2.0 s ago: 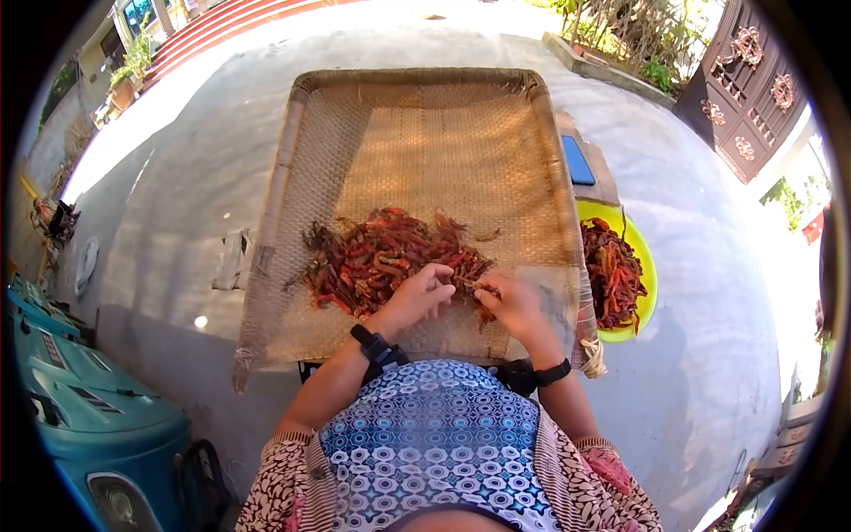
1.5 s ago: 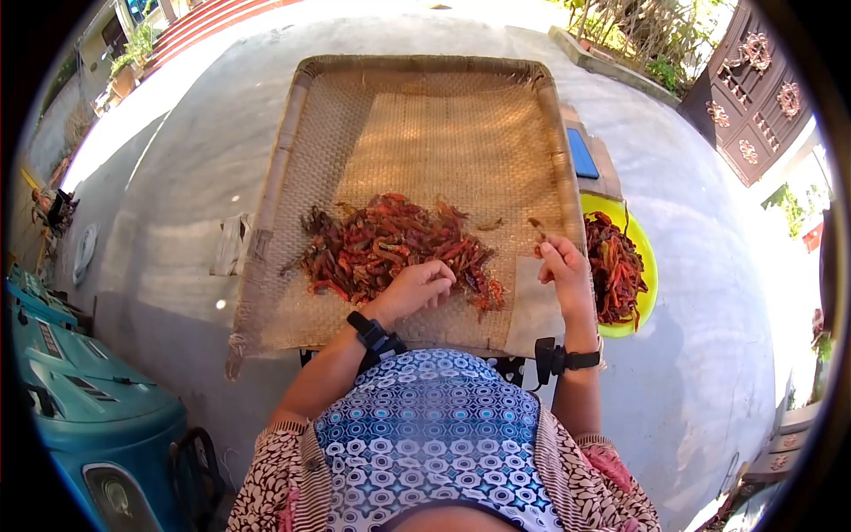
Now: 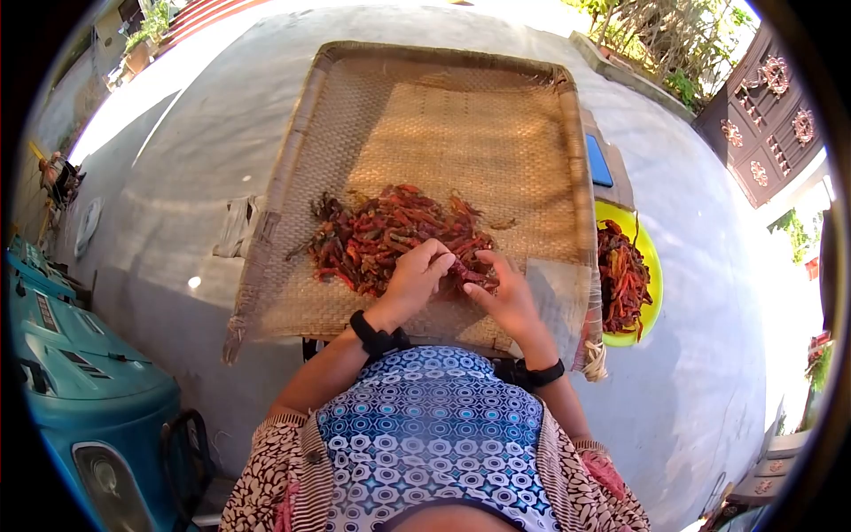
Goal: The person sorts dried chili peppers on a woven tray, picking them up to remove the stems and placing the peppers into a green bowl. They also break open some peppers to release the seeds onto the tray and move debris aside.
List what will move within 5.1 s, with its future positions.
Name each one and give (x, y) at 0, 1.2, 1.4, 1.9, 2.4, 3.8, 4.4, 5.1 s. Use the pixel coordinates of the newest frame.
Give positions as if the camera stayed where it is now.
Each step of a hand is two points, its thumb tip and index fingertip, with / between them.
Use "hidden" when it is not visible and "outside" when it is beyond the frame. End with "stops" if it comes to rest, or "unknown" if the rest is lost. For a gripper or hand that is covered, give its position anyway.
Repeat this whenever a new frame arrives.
pile of dried chili peppers: (392, 239) (407, 244) (407, 249) (378, 235) (386, 238) (407, 233) stops
tan dried chili: hidden hidden hidden hidden hidden (430, 245) (600, 221) hidden
left hand: (451, 256)/(450, 265) (401, 206)/(391, 191) (410, 216)/(404, 204) (375, 285)/(380, 274) (367, 218)/(376, 208) (415, 249)/(417, 240) (428, 251)/(437, 235) (436, 252)/(437, 241)
right hand: (474, 277)/(478, 266) (451, 206)/(460, 208) (425, 206)/(429, 201) (418, 272)/(408, 247) (432, 265)/(425, 249) (498, 241)/(493, 237) (605, 234)/(594, 228) (457, 257)/(455, 260)

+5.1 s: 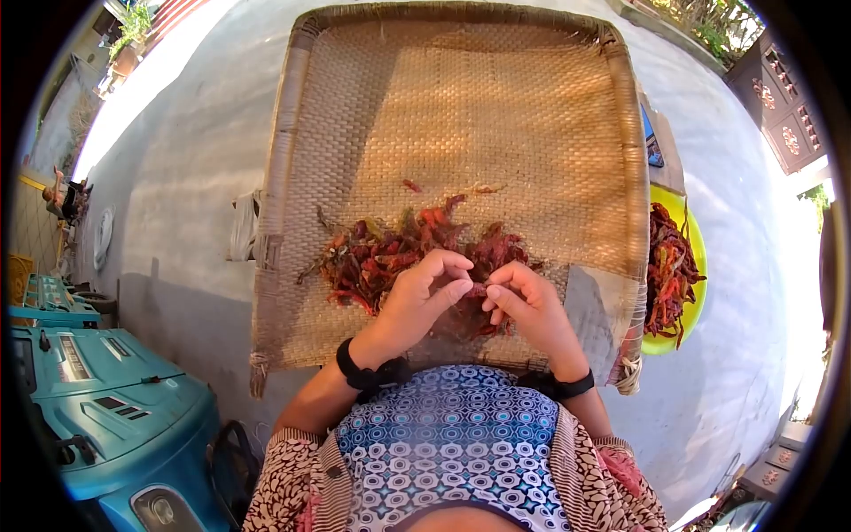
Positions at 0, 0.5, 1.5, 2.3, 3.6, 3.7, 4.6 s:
left hand: (465, 285)/(467, 271) (437, 263)/(444, 249) (443, 281)/(444, 262) (436, 313)/(435, 308) (427, 315)/(435, 299) (436, 316)/(441, 299) (365, 272)/(360, 255)
right hand: (491, 289)/(489, 289) (656, 263)/(644, 248) (510, 278)/(503, 277) (519, 300)/(516, 284) (471, 316)/(468, 298) (465, 313)/(461, 304) (539, 290)/(529, 280)

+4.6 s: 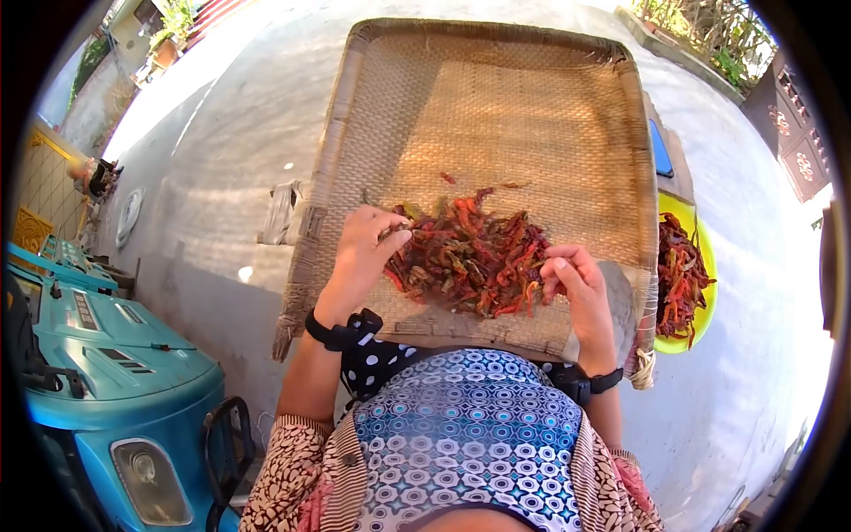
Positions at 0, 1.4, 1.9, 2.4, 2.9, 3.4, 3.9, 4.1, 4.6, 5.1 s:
orange-red dried chili: hidden hidden hidden (496, 274) (494, 277) (495, 284) (648, 243) hidden hidden hidden
dark maroon dried chili: hidden hidden hidden hidden hidden hidden hidden hidden (488, 267) (605, 240)
left hand: (403, 237)/(401, 223) (474, 303)/(475, 291) (477, 288)/(479, 281) (482, 289)/(483, 275) (488, 283)/(486, 269) (489, 291)/(488, 287) (432, 253)/(428, 238) (426, 256)/(421, 243) (465, 273)/(465, 266) (435, 240)/(434, 230)
right hand: (559, 258)/(550, 251) (534, 256)/(537, 246) (522, 258)/(529, 251) (502, 280)/(502, 279) (501, 287)/(503, 279) (502, 295)/(496, 273) (654, 252)/(650, 241) (668, 258)/(660, 244) (509, 276)/(503, 265) (621, 246)/(613, 241)

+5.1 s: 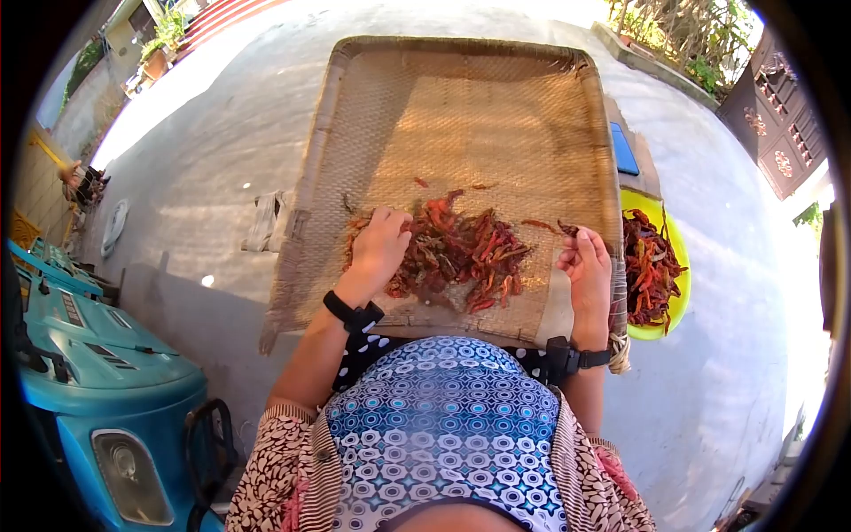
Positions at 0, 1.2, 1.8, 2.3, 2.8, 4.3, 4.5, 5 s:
short red dried chili: hidden hidden hidden (475, 255) (566, 231) hidden hidden hidden
left hand: (408, 235)/(407, 226) (437, 258)/(432, 252) (449, 249)/(451, 239) (461, 259)/(459, 252) (469, 271)/(470, 259) (479, 260)/(483, 236) (476, 245)/(476, 238) (481, 257)/(482, 257)
right hand: (583, 233)/(575, 230) (598, 229)/(588, 225) (560, 241)/(554, 242) (497, 258)/(494, 252) (584, 240)/(580, 236) (521, 253)/(515, 251) (493, 261)/(492, 254) (487, 274)/(487, 266)

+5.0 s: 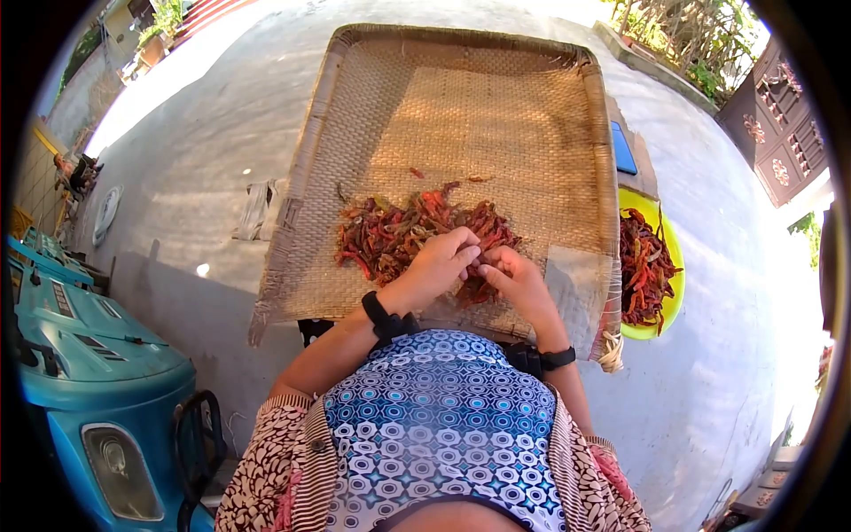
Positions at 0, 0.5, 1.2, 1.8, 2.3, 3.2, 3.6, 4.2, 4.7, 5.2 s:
left hand: (478, 251)/(478, 251) (475, 249)/(474, 239) (476, 230)/(469, 229) (467, 248)/(464, 242) (479, 245)/(478, 241) (475, 240)/(477, 215) (477, 240)/(467, 224) (465, 246)/(469, 228) (477, 241)/(480, 232) (477, 242)/(480, 228)
right hand: (483, 268)/(483, 260) (626, 241)/(614, 230) (481, 270)/(480, 282) (622, 236)/(608, 230) (500, 261)/(499, 243) (527, 242)/(520, 237) (515, 244)/(511, 236) (547, 236)/(539, 235) (567, 239)/(549, 238) (536, 248)/(525, 257)

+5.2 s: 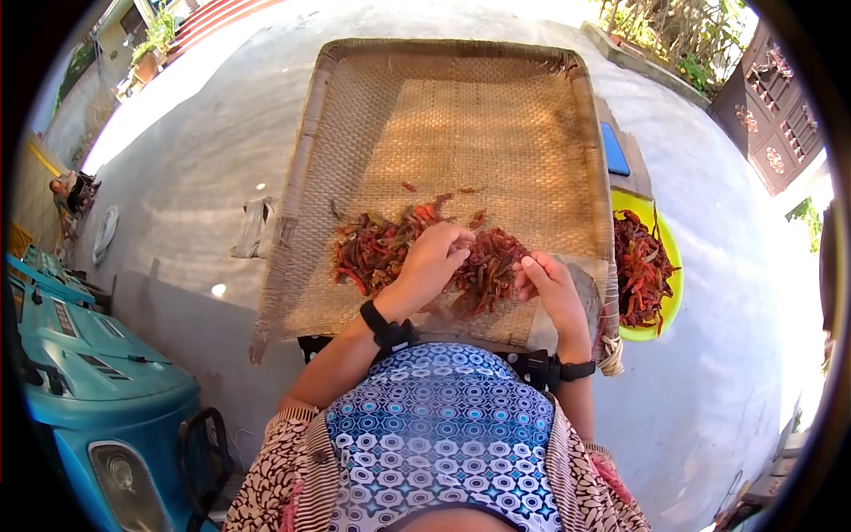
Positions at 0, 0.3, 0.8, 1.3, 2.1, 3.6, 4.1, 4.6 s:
left hand: (469, 254)/(472, 240) (472, 263)/(480, 249) (476, 266)/(479, 256) (482, 289)/(473, 277) (477, 277)/(474, 271) (484, 279)/(479, 268) (469, 288)/(469, 279) (468, 269)/(469, 257)
right hand: (529, 257)/(519, 266) (613, 243)/(596, 234) (489, 271)/(486, 268) (621, 244)/(608, 236) (506, 271)/(501, 277) (518, 268)/(518, 268) (520, 249)/(525, 240) (494, 252)/(502, 241)

